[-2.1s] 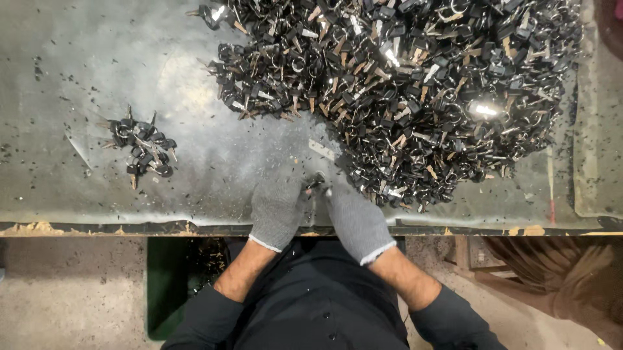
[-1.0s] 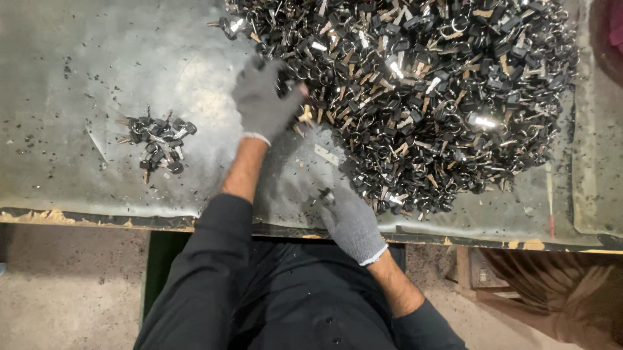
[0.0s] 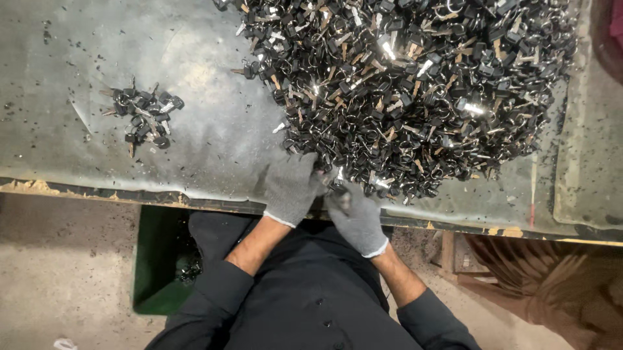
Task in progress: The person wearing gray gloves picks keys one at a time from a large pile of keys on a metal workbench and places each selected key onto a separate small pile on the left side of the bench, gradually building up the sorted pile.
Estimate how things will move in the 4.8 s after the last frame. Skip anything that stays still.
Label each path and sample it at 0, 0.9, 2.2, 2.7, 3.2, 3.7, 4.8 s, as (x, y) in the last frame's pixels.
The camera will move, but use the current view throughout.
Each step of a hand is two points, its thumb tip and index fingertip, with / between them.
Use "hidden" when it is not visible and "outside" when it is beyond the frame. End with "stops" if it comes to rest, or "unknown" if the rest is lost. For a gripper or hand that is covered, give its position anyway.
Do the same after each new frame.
small metal blade: (345, 199) (317, 184) (312, 194) (308, 185) (303, 178) (300, 182) (311, 195)
black-headed keys on a ring: (322, 175) (302, 178) (302, 185) (299, 178) (296, 182) (296, 184) hidden
left hand: (322, 173)/(315, 154) (296, 180)/(295, 165) (293, 184)/(292, 165) (295, 183)/(297, 163) (296, 175)/(301, 159) (295, 173)/(310, 157) (287, 177)/(269, 150)
right hand: (327, 198)/(338, 185) (309, 191)/(320, 177) (307, 198)/(318, 191) (299, 185)/(308, 180) (295, 183)/(304, 177) (298, 184)/(308, 179) (300, 201)/(309, 178)

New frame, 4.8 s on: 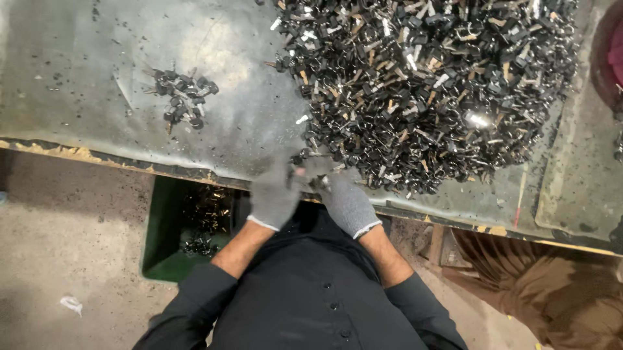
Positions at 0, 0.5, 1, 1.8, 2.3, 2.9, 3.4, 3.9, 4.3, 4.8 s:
small metal blade: (325, 182) (324, 180) (328, 162) hidden hidden hidden (318, 168) (317, 170) stops
left hand: (308, 164)/(293, 137) (319, 164)/(325, 131) (312, 166)/(313, 146) (309, 159)/(313, 148) (310, 162)/(316, 154) (311, 162)/(318, 144) (311, 166)/(316, 146) (314, 168)/(307, 170) (315, 171)/(309, 171) (310, 136)/(308, 125)
right hand: (315, 187)/(325, 166) (314, 184)/(323, 167) (313, 166)/(327, 153) (318, 171)/(325, 159) (313, 168)/(324, 169) (313, 169)/(323, 161) (306, 168)/(319, 158) (320, 177)/(323, 170) (312, 174)/(325, 170) (310, 173)/(317, 157)

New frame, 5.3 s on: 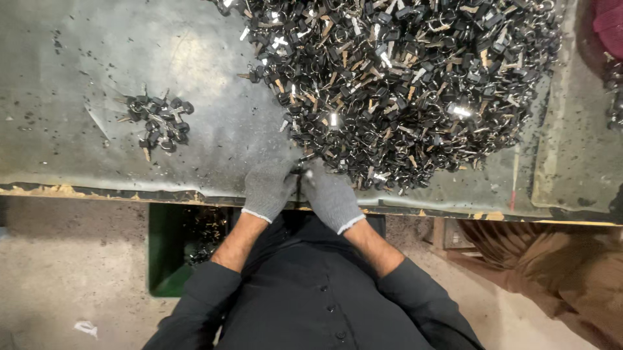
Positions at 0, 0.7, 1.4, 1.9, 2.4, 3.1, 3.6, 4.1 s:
small metal blade: (309, 176) hidden hidden (307, 181) (304, 174) (322, 182) (312, 176) hidden
left hand: (299, 171)/(300, 152) (301, 166)/(302, 164) (298, 168)/(309, 153) (298, 173)/(292, 173) (301, 176)/(293, 180) (309, 168)/(308, 154) (301, 171)/(302, 157) (302, 169)/(309, 153)
right hand: (297, 177)/(312, 153) (308, 171)/(311, 160) (301, 178)/(308, 156) (307, 185)/(314, 181) (300, 179)/(313, 172) (318, 188)/(312, 175) (299, 175)/(305, 159) (310, 175)/(313, 169)

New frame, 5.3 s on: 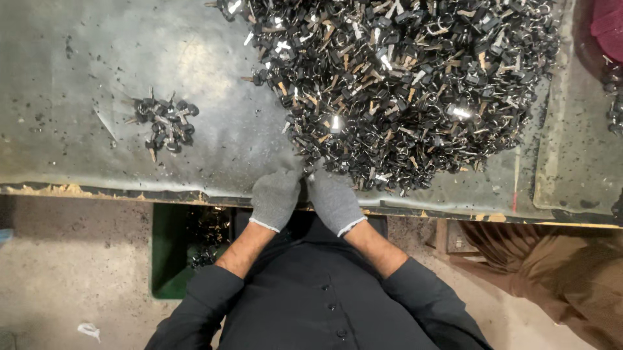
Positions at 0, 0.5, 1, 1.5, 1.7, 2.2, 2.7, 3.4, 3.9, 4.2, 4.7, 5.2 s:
black-headed keys on a ring: hidden hidden hidden (311, 166) (305, 172) (308, 170) (304, 172) (304, 168) (305, 167) (305, 168) stops
left hand: (300, 176)/(303, 157) (301, 176)/(313, 161) (290, 165)/(291, 152) (309, 167)/(311, 162) (299, 173)/(303, 153) (303, 173)/(303, 160) (298, 170)/(308, 148) (301, 171)/(305, 154) (303, 170)/(307, 164) (304, 174)/(305, 166) (301, 171)/(310, 159) (304, 173)/(296, 166)
right hand: (309, 180)/(316, 168) (310, 184)/(314, 173) (305, 181)/(317, 164) (311, 189)/(317, 149) (305, 187)/(316, 148) (305, 182)/(317, 169) (311, 177)/(314, 168) (308, 175)/(318, 161) (312, 176)/(311, 149) (305, 178)/(309, 153) (307, 179)/(310, 170) (308, 184)/(316, 172)

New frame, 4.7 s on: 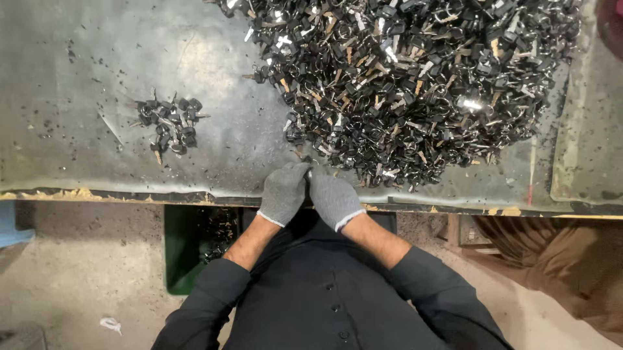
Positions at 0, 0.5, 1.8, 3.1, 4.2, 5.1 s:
small metal blade: (320, 173) (322, 175) (308, 188) (320, 166) hidden (317, 172)
left hand: (306, 168)/(315, 156) (309, 170)/(301, 163) (318, 161)/(319, 149) (306, 169)/(315, 130) (303, 164)/(313, 149) (308, 173)/(306, 171)
right hand: (313, 176)/(316, 166) (314, 181)/(322, 168) (308, 192)/(313, 179) (311, 165)/(322, 162) (308, 173)/(316, 165) (311, 174)/(319, 150)

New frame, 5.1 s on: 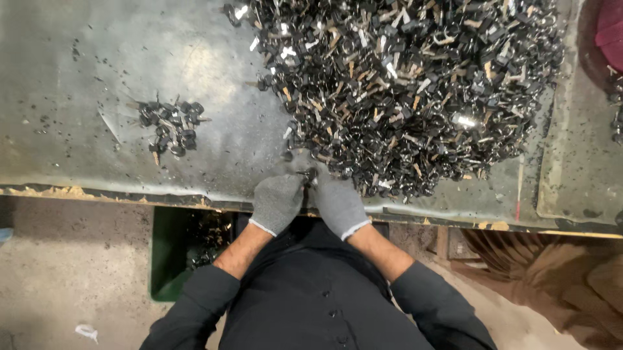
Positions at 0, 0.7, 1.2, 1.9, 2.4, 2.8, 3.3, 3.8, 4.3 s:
small metal blade: (314, 181) (314, 195) (323, 185) (324, 184) (320, 183) (320, 186) (324, 187) (322, 182) hidden
left hand: (306, 181)/(304, 179) (308, 183)/(320, 169) (295, 167)/(296, 148) (310, 177)/(311, 152) (308, 174)/(312, 152) (309, 166)/(309, 158) (302, 168)/(296, 162) (312, 175)/(314, 161) (308, 171)/(316, 158)
right hand: (308, 183)/(318, 159) (307, 202)/(315, 195) (319, 195)/(317, 182) (315, 191)/(324, 173) (309, 187)/(318, 167) (313, 189)/(318, 172) (312, 190)/(326, 179) (318, 193)/(317, 168) (312, 175)/(319, 168)

